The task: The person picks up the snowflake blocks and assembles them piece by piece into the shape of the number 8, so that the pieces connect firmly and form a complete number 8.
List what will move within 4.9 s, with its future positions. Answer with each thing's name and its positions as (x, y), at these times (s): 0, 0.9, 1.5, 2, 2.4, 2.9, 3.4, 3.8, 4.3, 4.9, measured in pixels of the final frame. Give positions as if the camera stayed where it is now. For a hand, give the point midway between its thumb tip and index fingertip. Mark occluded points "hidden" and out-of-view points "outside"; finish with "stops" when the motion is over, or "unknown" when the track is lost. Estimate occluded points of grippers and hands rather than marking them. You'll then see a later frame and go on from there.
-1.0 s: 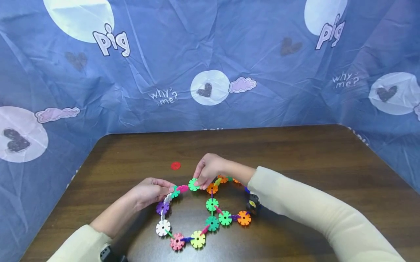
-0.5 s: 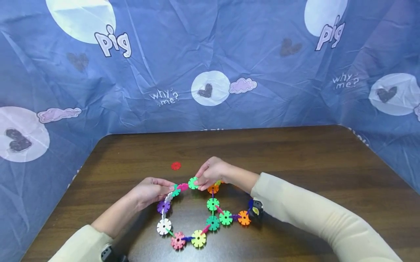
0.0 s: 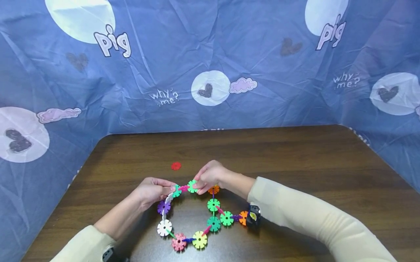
multicolored snowflake block assembly: (213, 205) (212, 200) (210, 201) (207, 203) (207, 203) (207, 203) (207, 203) (207, 202) (209, 199) (211, 194)
red snowflake block: (177, 166) (177, 166) (177, 166) (175, 167) (179, 176) (185, 175) (187, 180) (192, 187) (189, 182) (190, 178)
left hand: (177, 186) (184, 175) (182, 183) (178, 185) (179, 185) (179, 185) (179, 186) (180, 184) (182, 180) (183, 176)
right hand: (192, 183) (189, 177) (187, 170) (174, 166) (181, 173) (185, 173) (186, 177) (190, 183) (189, 181) (189, 178)

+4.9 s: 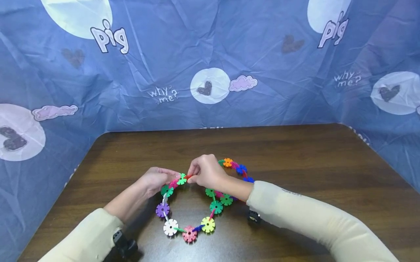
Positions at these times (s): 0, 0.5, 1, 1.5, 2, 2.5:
multicolored snowflake block assembly: (210, 193) (211, 190) (210, 189) (209, 189) (211, 188) (222, 184)
red snowflake block: (189, 177) (192, 178) (196, 183) (200, 186) (203, 185) (215, 186)
left hand: (182, 175) (183, 175) (186, 178) (190, 182) (194, 181) (204, 188)
right hand: (188, 177) (211, 178) (209, 184) (207, 183) (208, 181) (216, 178)

